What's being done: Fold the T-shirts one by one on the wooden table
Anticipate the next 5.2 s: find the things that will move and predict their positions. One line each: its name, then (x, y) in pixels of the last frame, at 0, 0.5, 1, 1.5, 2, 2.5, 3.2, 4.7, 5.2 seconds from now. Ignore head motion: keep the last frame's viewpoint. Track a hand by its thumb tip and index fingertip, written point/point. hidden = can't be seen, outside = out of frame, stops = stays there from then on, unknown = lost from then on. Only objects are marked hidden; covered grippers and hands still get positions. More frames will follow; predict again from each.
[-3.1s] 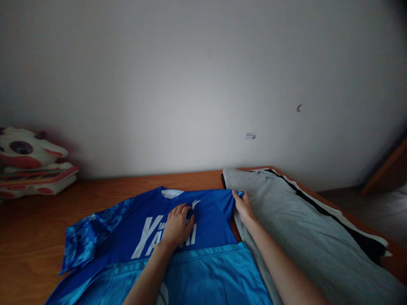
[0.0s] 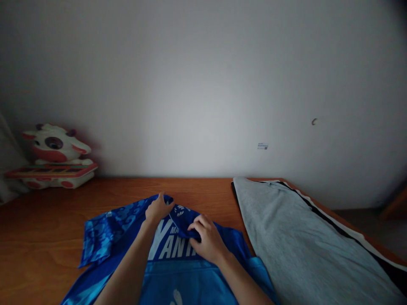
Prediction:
blue Yantai marathon T-shirt: (174, 258) (177, 255) (175, 255) (176, 256) (177, 255) (179, 254) (181, 248) (178, 250) (172, 250)
left hand: (173, 201)/(167, 195) (171, 197)/(167, 194) (157, 189)/(160, 191) (177, 196)/(175, 193) (180, 205)/(176, 196) (180, 205)/(176, 196) (214, 222)/(211, 207) unknown
right hand: (195, 236)/(189, 230) (199, 221)/(195, 219) (202, 205)/(199, 204) (202, 205)/(204, 194) (204, 218)/(204, 212) (246, 201)/(248, 206) (249, 204)/(249, 205) (239, 214)/(243, 216) (237, 213)/(237, 206)

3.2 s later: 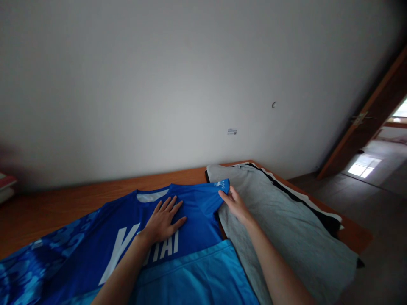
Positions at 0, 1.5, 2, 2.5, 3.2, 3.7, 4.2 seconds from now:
blue Yantai marathon T-shirt: (148, 258) (145, 259) (136, 264) (138, 265) (134, 268) stops
right hand: (219, 192)/(221, 193) (211, 204)/(216, 204) (208, 203)/(209, 196) (210, 200)/(213, 198) (209, 207)/(215, 203) (197, 218)/(190, 211) (197, 250)/(192, 235)

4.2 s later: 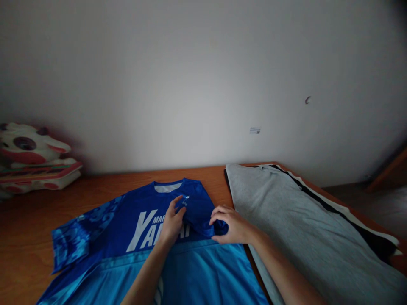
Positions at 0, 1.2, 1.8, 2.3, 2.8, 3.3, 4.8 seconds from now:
left hand: (188, 205)/(182, 196) (205, 225)/(208, 225) (191, 224)/(192, 210) (198, 225)/(198, 211) (200, 225)/(194, 209) (196, 224)/(194, 209) (193, 217)/(196, 218)
right hand: (214, 240)/(209, 226) (222, 221)/(222, 226) (216, 218)/(225, 223) (208, 199)/(203, 192) (198, 198)/(201, 188) (196, 197)/(198, 190) (194, 205)/(194, 198)

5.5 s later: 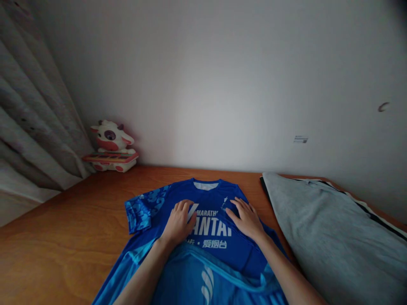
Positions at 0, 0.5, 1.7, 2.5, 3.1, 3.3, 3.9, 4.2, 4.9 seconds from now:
left hand: (195, 212)/(197, 204) (183, 200)/(183, 199) (139, 199)/(134, 203) (172, 223)/(173, 210) (190, 200)/(189, 202) (193, 192)/(193, 194) (181, 233)/(180, 225) (173, 228)/(175, 224) (162, 222)/(162, 218)
right hand: (228, 209)/(230, 201) (207, 196)/(208, 200) (214, 196)/(211, 200) (212, 198)/(210, 202) (212, 198)/(209, 202) (213, 198)/(210, 201) (209, 203)/(206, 202) stops

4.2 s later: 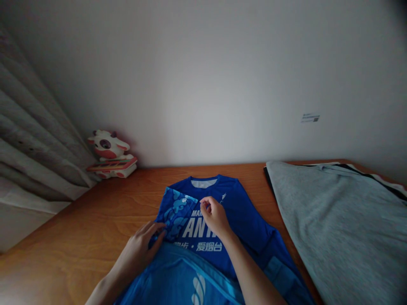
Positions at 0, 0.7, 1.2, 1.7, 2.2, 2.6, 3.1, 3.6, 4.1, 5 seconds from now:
left hand: (164, 234)/(167, 229) (155, 227)/(157, 222) (177, 209)/(176, 199) (182, 199)/(178, 191) (193, 205)/(187, 193) (197, 207)/(194, 194) (189, 211)/(182, 199) (189, 212)/(184, 200) (189, 212)/(182, 199) (196, 205)/(189, 192)
right hand: (202, 204)/(200, 203) (202, 204)/(200, 204) (202, 205)/(200, 204) (201, 204)/(200, 204) (201, 205)/(199, 204) (201, 204)/(199, 204) (202, 202)/(200, 203) (221, 201)/(218, 198) (217, 204)/(224, 193) unknown

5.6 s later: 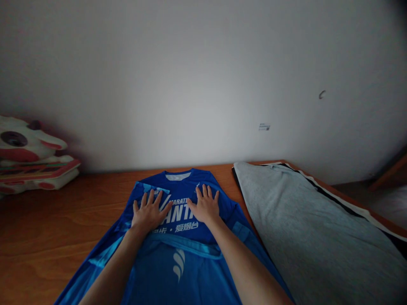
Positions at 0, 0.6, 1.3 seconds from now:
left hand: (169, 203)/(160, 191) (170, 201)/(161, 190) (139, 240)/(139, 226)

